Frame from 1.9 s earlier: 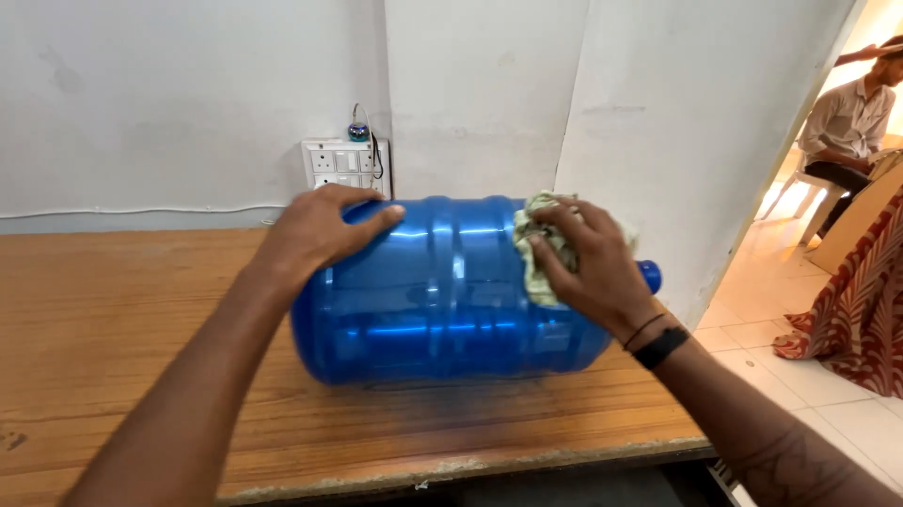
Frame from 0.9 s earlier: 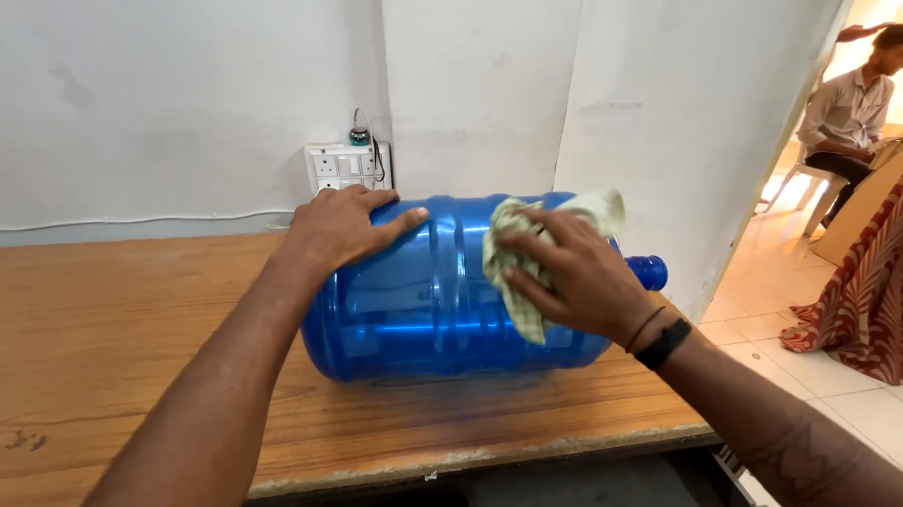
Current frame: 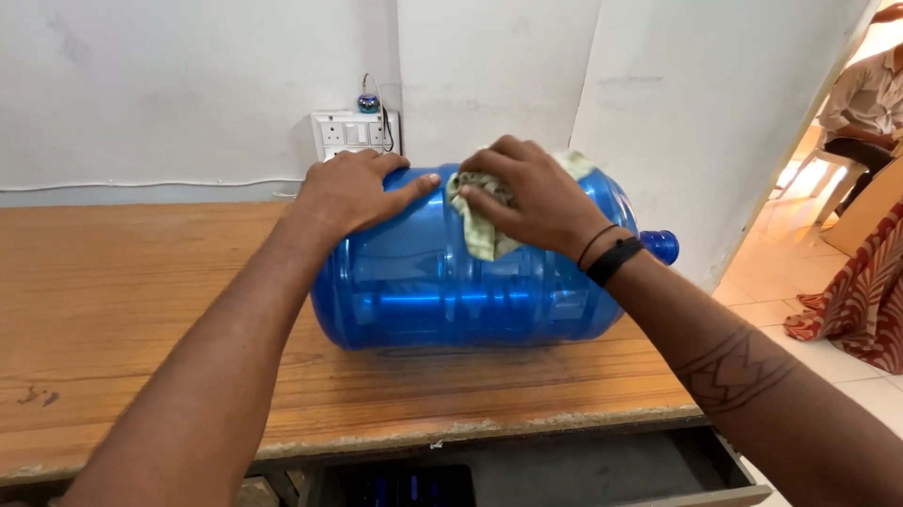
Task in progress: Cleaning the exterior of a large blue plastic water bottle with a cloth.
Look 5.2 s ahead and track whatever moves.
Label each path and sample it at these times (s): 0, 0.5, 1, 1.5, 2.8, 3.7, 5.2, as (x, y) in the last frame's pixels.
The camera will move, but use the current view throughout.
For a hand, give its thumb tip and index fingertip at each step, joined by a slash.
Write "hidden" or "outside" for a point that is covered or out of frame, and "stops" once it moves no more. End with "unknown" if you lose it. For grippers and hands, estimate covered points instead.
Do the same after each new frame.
green checked cloth: (494, 208) (513, 189) (502, 193) (587, 189) (650, 234) (658, 288) (493, 173)
left hand: (438, 184)/(401, 164) (438, 186)/(402, 166) (438, 186)/(403, 167) (439, 183)/(403, 165) (438, 186)/(400, 165) (436, 187)/(398, 170) (420, 166)/(410, 169)
right hand: (465, 193)/(465, 174) (498, 175)/(499, 160) (485, 180)/(490, 159) (586, 175)/(585, 162) (638, 214)/(630, 236) (625, 295)/(614, 256) (501, 162)/(492, 152)

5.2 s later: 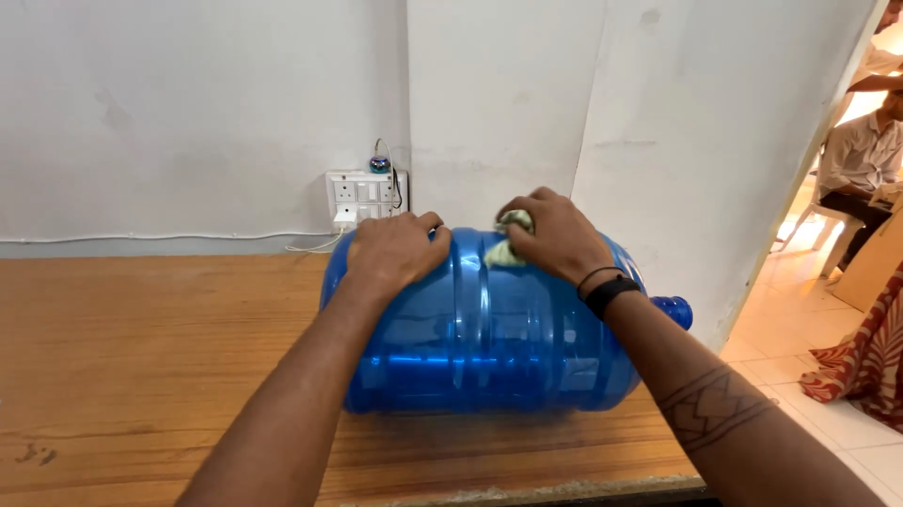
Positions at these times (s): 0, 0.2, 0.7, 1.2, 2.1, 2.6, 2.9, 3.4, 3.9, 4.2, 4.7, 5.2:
green checked cloth: (509, 237) (518, 258) (486, 269) (454, 227) (418, 228) (412, 230) (434, 225) (446, 242) (394, 218) (363, 228) (436, 231) (434, 219)
left hand: (441, 229)/(431, 231) (447, 229)/(433, 230) (467, 216)/(455, 207) (435, 233)/(429, 215) (421, 236)/(419, 234) (413, 233)/(411, 233) (431, 226)/(425, 223) (451, 257)/(443, 235) (404, 229)/(392, 218) (367, 226)/(374, 223) (451, 243)/(431, 229) (439, 225)/(427, 214)
right hand: (518, 227)/(508, 216) (519, 243)/(491, 237) (517, 250)/(484, 224) (506, 220)/(507, 217) (509, 234)/(510, 230) stops

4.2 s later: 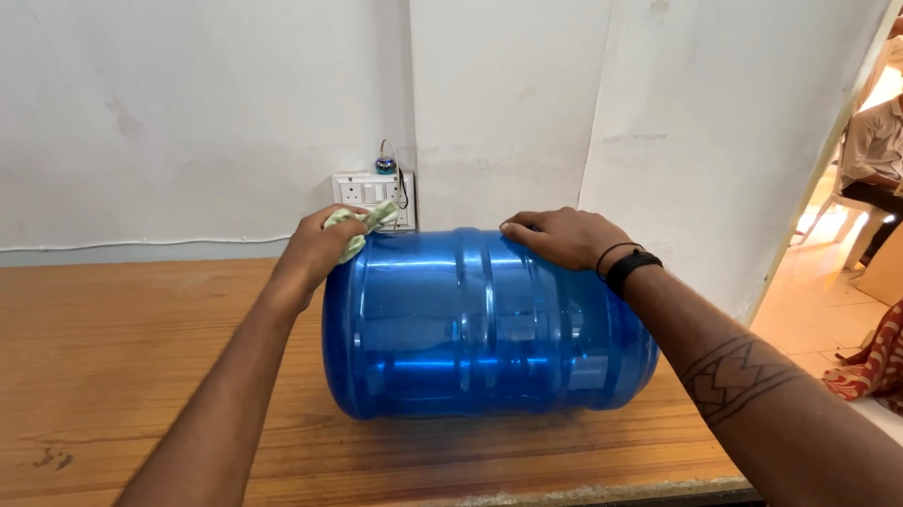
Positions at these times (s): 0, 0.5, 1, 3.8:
green checked cloth: (357, 228) (430, 230) (428, 218) (430, 220)
left hand: (361, 226)/(369, 222) (445, 242)/(425, 228) (433, 223)/(421, 212) (444, 228)/(425, 216)

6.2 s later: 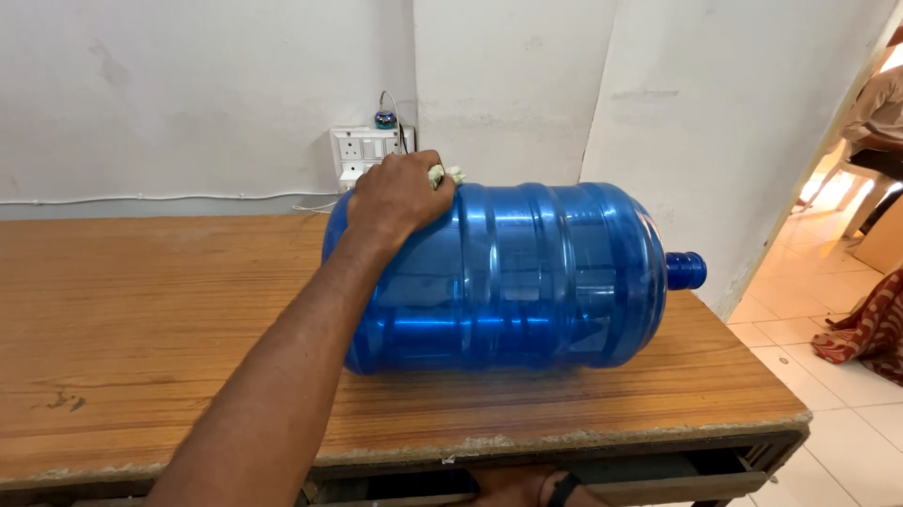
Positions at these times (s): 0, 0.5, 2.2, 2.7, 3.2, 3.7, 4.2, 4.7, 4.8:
green checked cloth: (443, 176) (444, 172) (450, 177) (478, 176) (466, 164) (468, 170) (518, 164) (513, 172) (512, 176)
left hand: (445, 181)/(437, 174) (446, 179)/(437, 174) (448, 174)/(442, 173) (500, 190)/(470, 175) (461, 173)/(456, 155) (454, 177)/(445, 111) (475, 162)/(455, 121) (461, 166)/(450, 150) (463, 172)/(446, 169)

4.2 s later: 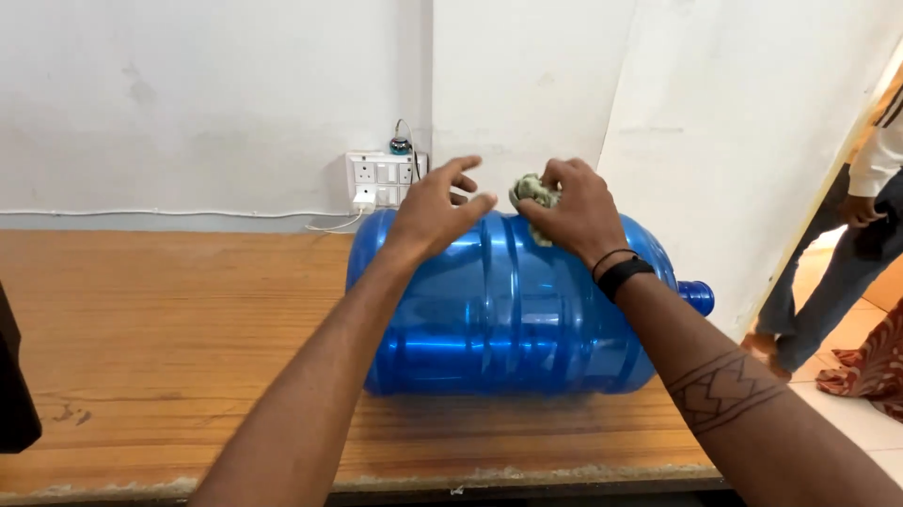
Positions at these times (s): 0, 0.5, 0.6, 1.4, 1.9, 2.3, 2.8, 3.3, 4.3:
green checked cloth: (533, 199) (529, 206) (528, 210) (532, 210) (630, 221) (551, 212) (506, 220) (519, 219) (606, 224)
left hand: (493, 196)/(474, 156) (479, 200)/(468, 183) (480, 205)/(463, 201) (481, 214)/(458, 214) (482, 214)/(460, 214) (483, 215)/(462, 215) (477, 215)/(460, 217) (465, 216)/(456, 228) (467, 217)/(457, 221)
right hand: (514, 207)/(530, 193) (523, 199)/(526, 190) (522, 204)/(522, 198) (525, 203)/(520, 196) (632, 223)/(616, 210) (550, 215)/(538, 201) (517, 221)/(496, 198) (527, 230)/(510, 209) (617, 219)/(606, 213)

